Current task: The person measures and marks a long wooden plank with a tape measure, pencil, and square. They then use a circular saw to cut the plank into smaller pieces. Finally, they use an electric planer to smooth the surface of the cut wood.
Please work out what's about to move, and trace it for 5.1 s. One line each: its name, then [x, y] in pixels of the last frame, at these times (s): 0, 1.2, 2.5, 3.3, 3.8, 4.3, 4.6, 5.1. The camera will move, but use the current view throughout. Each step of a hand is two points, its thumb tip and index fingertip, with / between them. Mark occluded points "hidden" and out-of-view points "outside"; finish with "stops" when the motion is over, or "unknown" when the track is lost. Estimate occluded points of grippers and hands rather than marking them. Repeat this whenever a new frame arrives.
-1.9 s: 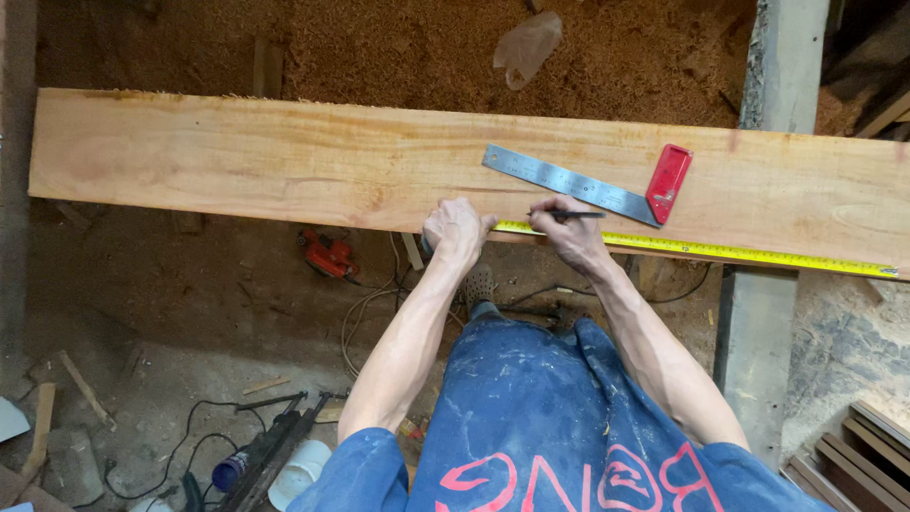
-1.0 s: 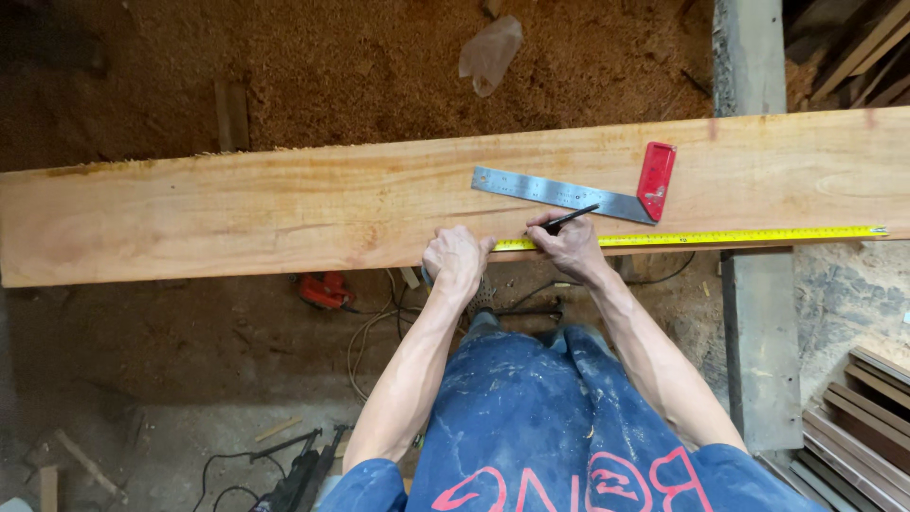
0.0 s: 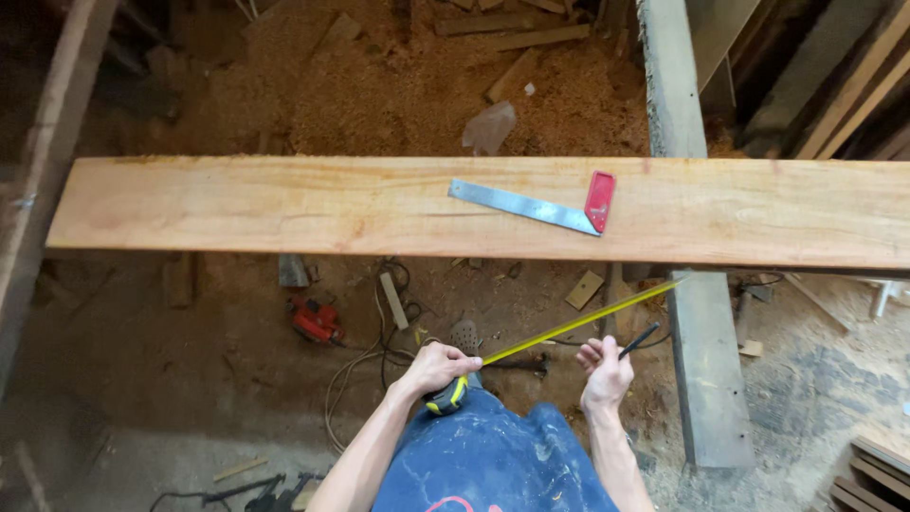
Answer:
yellow and black tape measure: [448, 397] [304, 306] [247, 303] [144, 301] stops
black pencil: [637, 341] [531, 282] [369, 252] [296, 243] [274, 252] [271, 256] stops
left hand: [478, 364]/[466, 368] [335, 277]/[320, 279] [292, 278]/[273, 279] [198, 273]/[182, 280] stops
right hand: [613, 339]/[603, 341] [493, 276]/[499, 291] [356, 276]/[368, 281] [278, 254]/[278, 266] [246, 264]/[255, 262] [247, 267]/[253, 265] [239, 262]/[247, 261] [239, 263]/[249, 263]

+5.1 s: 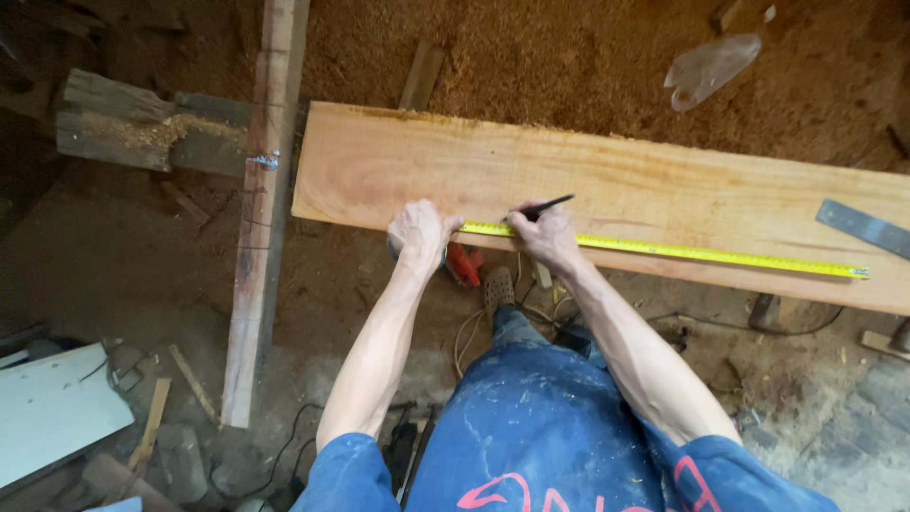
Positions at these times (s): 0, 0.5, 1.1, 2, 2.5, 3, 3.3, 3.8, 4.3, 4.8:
yellow and black tape measure: [400, 245] [473, 329] [496, 342] [721, 319] [747, 311] [769, 301] [784, 295] [828, 318] [788, 230] [800, 221]
black pencil: [542, 208] [542, 203] [589, 207] [729, 278] [707, 278] [721, 264] [727, 255] [829, 278] [845, 261] [908, 296]
steel try square with red handle: [882, 235] [882, 235] [882, 235] [882, 235] [882, 235] [882, 235] [882, 235] [882, 235] [810, 235] [795, 274]
left hand: [461, 222]/[435, 226] [506, 300]/[492, 299] [522, 307]/[509, 312] [684, 269]/[674, 267] [694, 303]/[684, 288] [447, 227]/[435, 223] [582, 244]/[573, 227] [754, 276]/[737, 276] [756, 243]/[732, 186] [767, 235]/[739, 184]
right hand: [512, 218]/[513, 217] [512, 209]/[512, 208] [551, 203]/[547, 220] [701, 297]/[691, 297] [701, 317]/[708, 290] [710, 291]/[735, 286] [701, 274]/[721, 273] [813, 303]/[793, 305] [845, 305]/[874, 264] outside

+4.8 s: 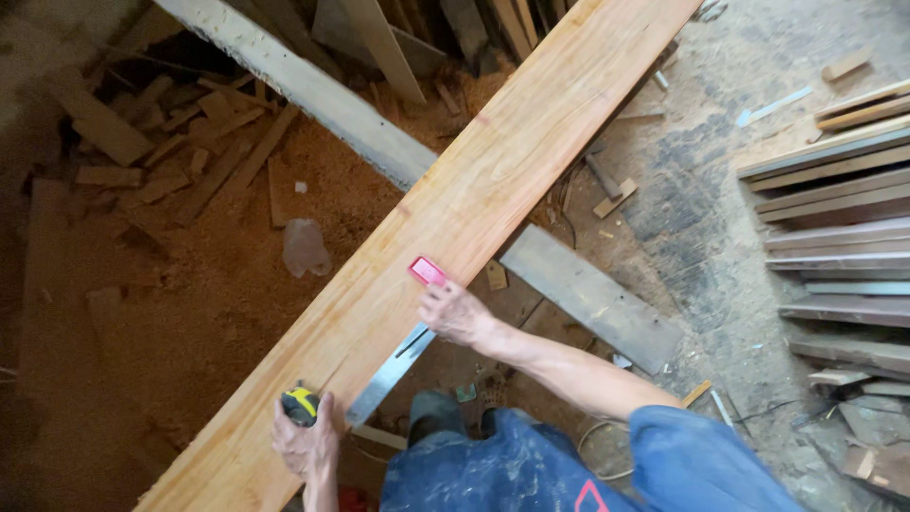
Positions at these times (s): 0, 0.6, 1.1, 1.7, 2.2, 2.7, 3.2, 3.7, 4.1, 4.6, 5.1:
yellow and black tape measure: [300, 405] [344, 393] stops
black pencil: [414, 341] [551, 295] [651, 259] [613, 212] [638, 220] [666, 228] [696, 237] [695, 235] [669, 203] [550, 146] [543, 135]
steel try square with red handle: [409, 351] [504, 302] [580, 219] [547, 188] [609, 217] [608, 230] [580, 203] [573, 199] [572, 194] [557, 193] [564, 196]
left hand: [328, 401]/[274, 405] [520, 386]/[504, 346] [571, 318]/[546, 282] [593, 251]/[582, 202] [621, 254]/[603, 205] [617, 275]/[607, 219] [616, 282]/[609, 227] [604, 276]/[601, 225] [603, 273]/[598, 222] [596, 277]/[590, 227] [592, 275]/[586, 224]
right hand: [433, 319]/[433, 315] [520, 319]/[549, 327] [604, 271]/[627, 280] [580, 229]/[598, 239] [642, 211]/[629, 215] [671, 230]/[666, 227] [676, 230]/[676, 229] [678, 229]/[673, 227] [653, 198]/[647, 192] [539, 143]/[534, 142] [531, 134]/[527, 134]

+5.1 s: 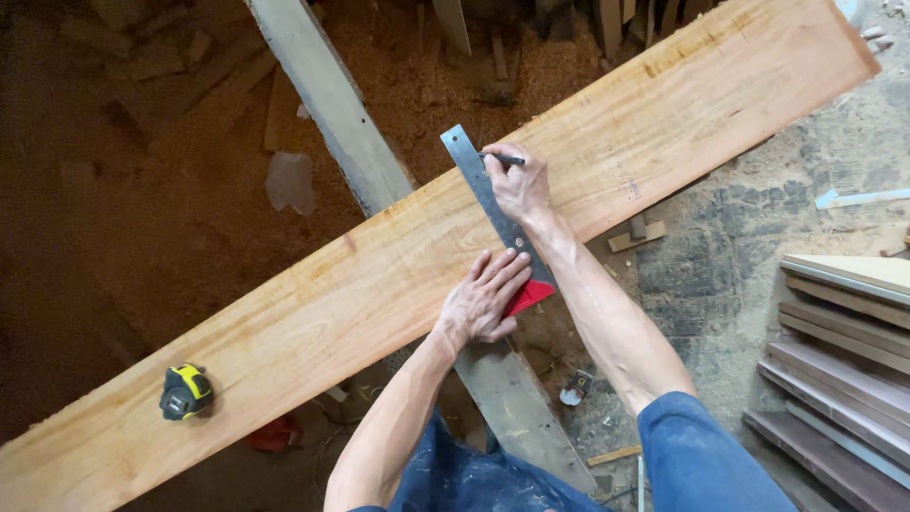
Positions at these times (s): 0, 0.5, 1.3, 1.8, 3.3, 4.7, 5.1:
yellow and black tape measure: [186, 391] [186, 391] [174, 404] [338, 407] [409, 358] [422, 451] [326, 511]
black pencil: [503, 158] [588, 301] [421, 340] [386, 326] [551, 226] [627, 264] [490, 327]
steel try square with red handle: [512, 230] [508, 248] [374, 316] stops
left hand: [514, 323]/[526, 268] [510, 333]/[523, 277] [236, 372]/[170, 366] [372, 390]/[373, 349] [434, 307]/[421, 321] [444, 388]/[442, 388] [355, 449]/[359, 445]
right hand: [489, 155]/[486, 152] [576, 294]/[573, 288] [407, 347]/[412, 341] [359, 362]/[375, 350] [529, 231]/[525, 251] [614, 243]/[601, 241] [472, 312]/[472, 315]

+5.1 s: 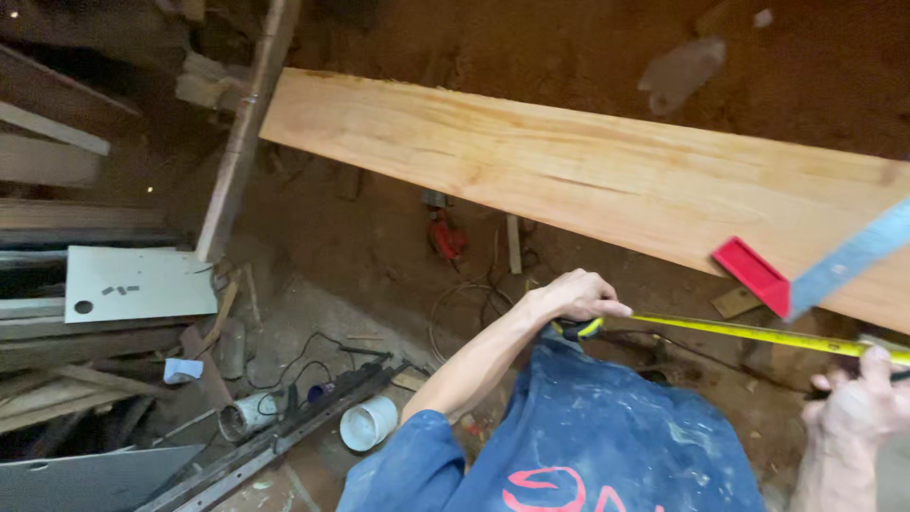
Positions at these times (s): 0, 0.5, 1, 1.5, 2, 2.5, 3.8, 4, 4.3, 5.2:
yellow and black tape measure: [576, 323] [513, 213] [481, 100] stops
black pencil: [867, 383] [634, 288] [613, 242] [588, 191] [649, 175] outside [460, 281] [399, 258] [294, 158] [180, 9]
steel try square with red handle: [836, 269] [723, 260] [626, 201] [608, 167] [611, 159] [609, 149] [370, 161] [353, 154] [333, 114] [277, 55]
left hand: [627, 313]/[609, 310] [534, 176]/[518, 169] [559, 194]/[561, 161] [540, 240]/[590, 219] [541, 244]/[593, 221] [542, 243]/[594, 219] [400, 204]/[401, 204] [395, 197]/[396, 197] [391, 157]/[390, 159] [375, 113]/[378, 117]
right hand: [867, 354]/[863, 355] [745, 275]/[751, 285] [584, 264]/[595, 269] [564, 234]/[571, 238] [679, 265]/[660, 259] [671, 125]/[673, 120] [579, 284]/[579, 281] [543, 262]/[546, 258] [479, 193]/[484, 187] [363, 51]/[371, 59]

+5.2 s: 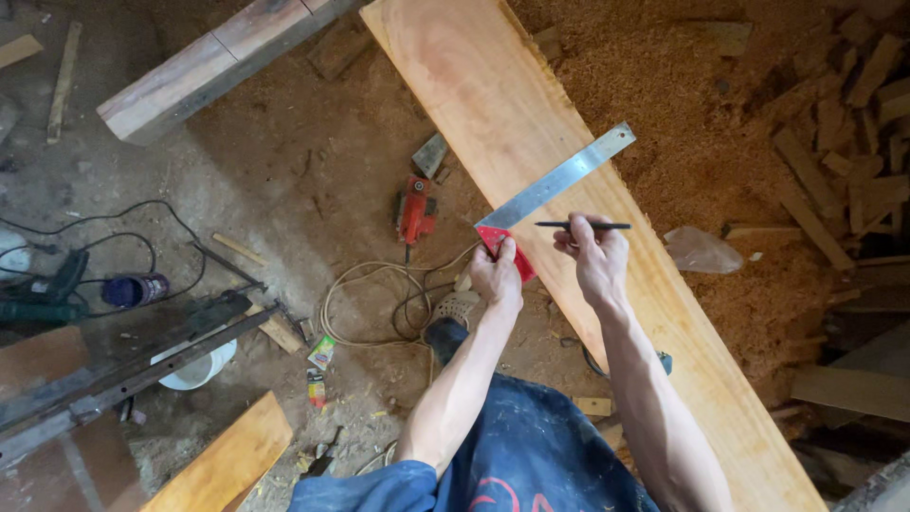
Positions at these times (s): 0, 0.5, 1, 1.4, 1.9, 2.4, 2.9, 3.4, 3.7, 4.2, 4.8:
yellow and black tape measure: [663, 364] [663, 364] [663, 364] [663, 364] [619, 358] [626, 394] [685, 442] stops
black pencil: [583, 225] [552, 188] [626, 120] [483, 210] [638, 345] [656, 396] [682, 450] stops
steel try square with red handle: [530, 199] [529, 195] [544, 181] [577, 171] [661, 253] [707, 387] [725, 501] [725, 501] [725, 501] [725, 501] hidden
left hand: [508, 237]/[504, 237] [509, 240]/[502, 242] [502, 240]/[491, 249] [505, 236]/[495, 242] [560, 277]/[547, 268] [551, 314]/[548, 280] [523, 427]/[512, 420] [413, 406]/[402, 398] [416, 434]/[399, 426] [489, 498]/[485, 489] outside
right hand: [579, 219]/[571, 219] [544, 182]/[542, 187] [610, 121]/[612, 123] [483, 224]/[489, 218] [595, 344]/[632, 354] [636, 394]/[647, 411] [575, 472]/[577, 465] outside outside outside outside

